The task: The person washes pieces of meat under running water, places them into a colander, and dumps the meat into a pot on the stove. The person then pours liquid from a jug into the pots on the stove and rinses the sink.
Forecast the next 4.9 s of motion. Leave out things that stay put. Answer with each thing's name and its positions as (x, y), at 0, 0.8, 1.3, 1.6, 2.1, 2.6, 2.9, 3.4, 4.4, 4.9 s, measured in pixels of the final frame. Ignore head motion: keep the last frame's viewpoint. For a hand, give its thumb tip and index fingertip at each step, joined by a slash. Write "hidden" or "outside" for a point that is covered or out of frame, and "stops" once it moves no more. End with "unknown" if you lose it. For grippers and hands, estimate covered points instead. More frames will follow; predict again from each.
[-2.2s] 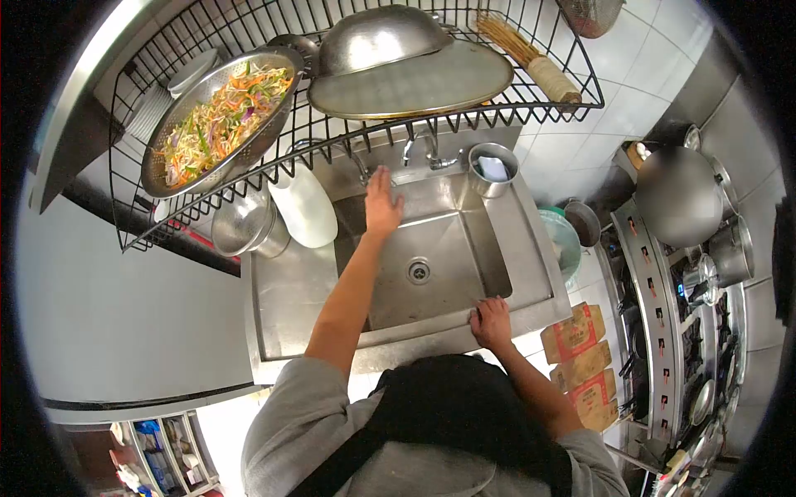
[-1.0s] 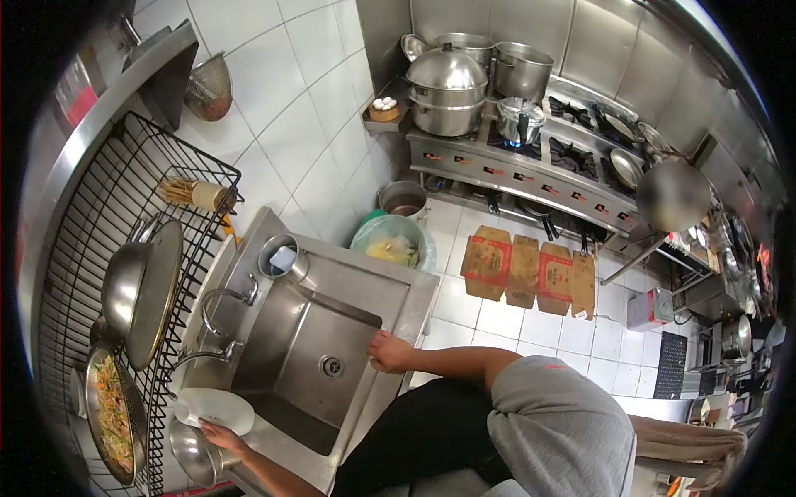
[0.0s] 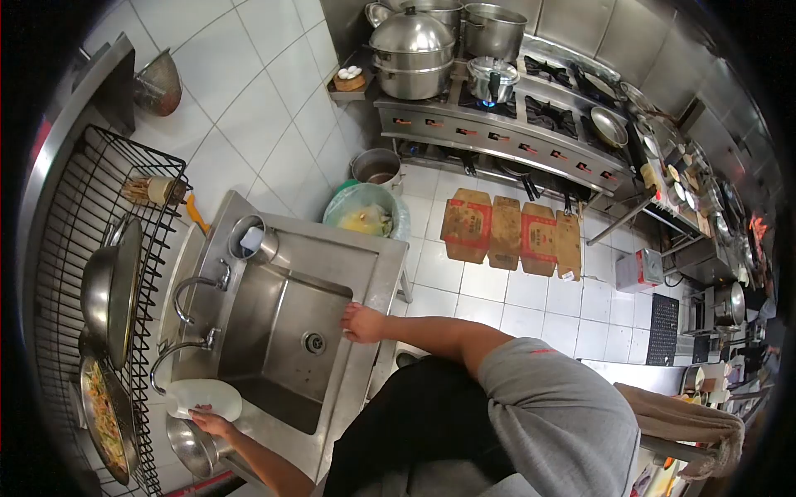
white plastic jug: (205, 399) (202, 398) (200, 404) (199, 404) (202, 401) (253, 382) (267, 295) (348, 54) outside outside
left hand: (188, 411)/(196, 405) (198, 413)/(197, 405) (190, 412)/(200, 406) (190, 413)/(200, 406) (180, 407)/(195, 407) (217, 387)/(230, 398) (221, 304)/(236, 317) (318, 12)/(318, 28) outside outside
right hand: (349, 337)/(347, 329) (347, 335)/(343, 327) (344, 336)/(339, 328) (344, 336)/(338, 329) (360, 325)/(348, 319) (533, 293)/(533, 294) (557, 294)/(560, 296) (567, 251)/(566, 255) (549, 229)/(545, 236) (532, 245)/(535, 234)

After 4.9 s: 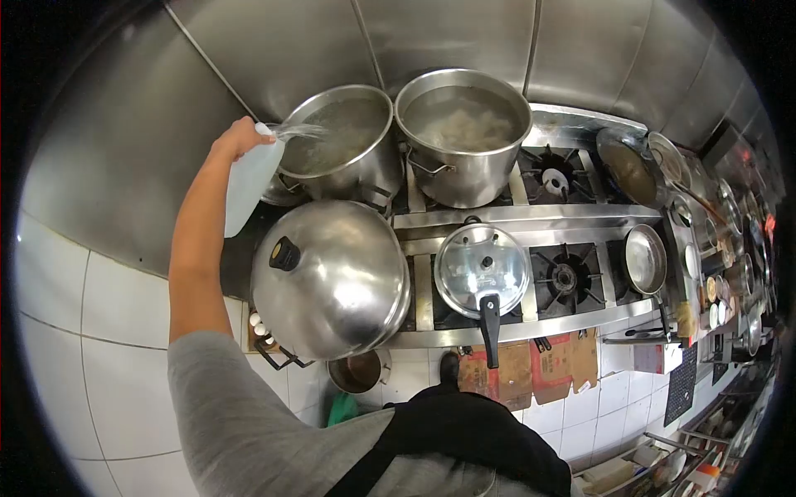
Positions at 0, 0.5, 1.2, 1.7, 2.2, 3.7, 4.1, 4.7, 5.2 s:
white plastic jug: (250, 178) (228, 172) (183, 148) (168, 157) (184, 405) outside stops
left hand: (272, 141)/(249, 142) (264, 149)/(252, 132) (240, 135)/(239, 116) (212, 109)/(210, 104) (129, 424)/(151, 436) outside outside outside/(503, 495) (501, 474)/(495, 472)
right hand: (539, 475)/(543, 463) (552, 470)/(545, 465) (546, 468)/(535, 468) (550, 461)/(542, 462) (568, 419)/(562, 421) (511, 482)/(517, 482) (527, 485)/(530, 487) (597, 472)/(595, 472) (596, 477)/(592, 476)

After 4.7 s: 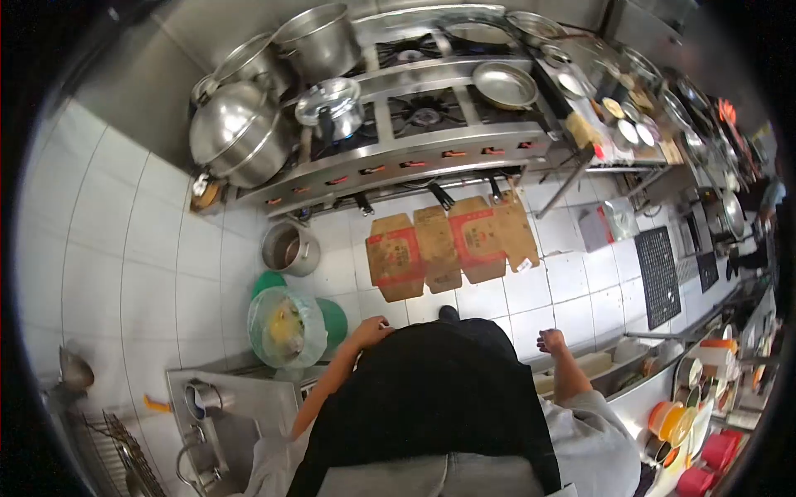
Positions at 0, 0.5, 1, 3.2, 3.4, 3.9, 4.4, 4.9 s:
left hand: (392, 329)/(386, 325) (385, 302)/(382, 304) (424, 240)/(418, 242) (467, 375)/(471, 381) (472, 366)/(474, 369) (489, 391)/(484, 389) (491, 383)/(490, 384) (465, 369)/(467, 374)
right hand: (538, 331)/(537, 334) (535, 336)/(532, 338) (558, 278)/(555, 280) (541, 259)/(536, 256) (546, 257)/(541, 254) (505, 257)/(509, 256) (496, 262)/(495, 260) (530, 262)/(525, 256)

